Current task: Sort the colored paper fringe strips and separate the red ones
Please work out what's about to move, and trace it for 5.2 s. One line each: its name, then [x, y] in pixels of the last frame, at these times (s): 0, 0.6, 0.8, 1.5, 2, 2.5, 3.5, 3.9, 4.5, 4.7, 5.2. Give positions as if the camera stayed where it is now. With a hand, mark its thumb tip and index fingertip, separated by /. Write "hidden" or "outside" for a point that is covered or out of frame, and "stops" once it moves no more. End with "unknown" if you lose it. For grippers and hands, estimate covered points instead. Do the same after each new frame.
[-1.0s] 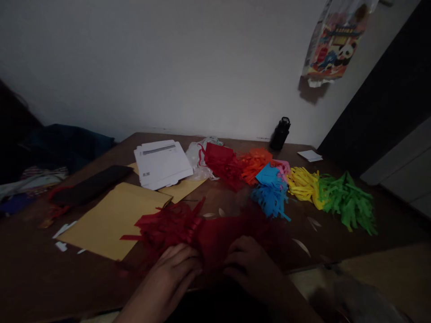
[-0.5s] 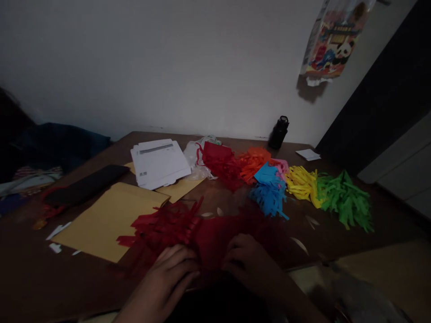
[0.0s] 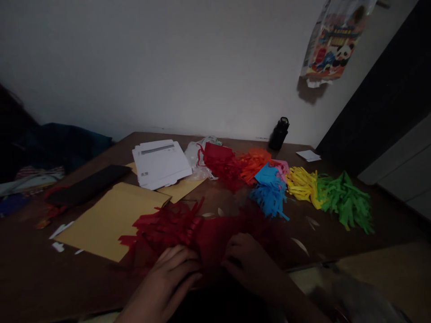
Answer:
red fringed paper sheet: [213, 241] [213, 242] [213, 242] [212, 241] [212, 239] [216, 244] [211, 249] [211, 248] [205, 246] [210, 247] [211, 247]
left hand: [197, 275]/[203, 274] [200, 271]/[205, 273] [199, 270]/[204, 272] [199, 270]/[203, 272] [198, 260]/[207, 263] [198, 232]/[199, 236] [199, 245]/[207, 246] [190, 239]/[192, 245] [191, 231]/[192, 233] [196, 239]/[203, 234] [193, 243]/[197, 249]
right hand: [224, 264]/[224, 268] [222, 267]/[224, 267] [220, 274]/[222, 269] [223, 266]/[225, 267] [226, 256]/[219, 249] [239, 230]/[237, 236] [221, 244]/[220, 243] [232, 231]/[231, 234] [216, 237]/[215, 235] [216, 237]/[215, 236] [229, 234]/[227, 236]

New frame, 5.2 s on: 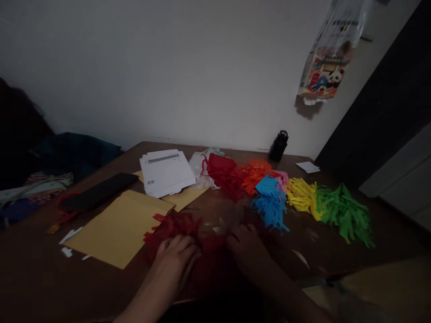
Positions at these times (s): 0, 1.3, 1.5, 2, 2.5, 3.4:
left hand: [195, 252]/[199, 259] [201, 248]/[204, 253] [199, 248]/[204, 252] [194, 252]/[201, 253] [195, 251]/[201, 258] [198, 249]/[205, 256]
right hand: [230, 244]/[228, 246] [210, 245]/[212, 249] [219, 247]/[220, 250] [219, 249]/[223, 253] [221, 255]/[224, 257] [219, 251]/[215, 249]

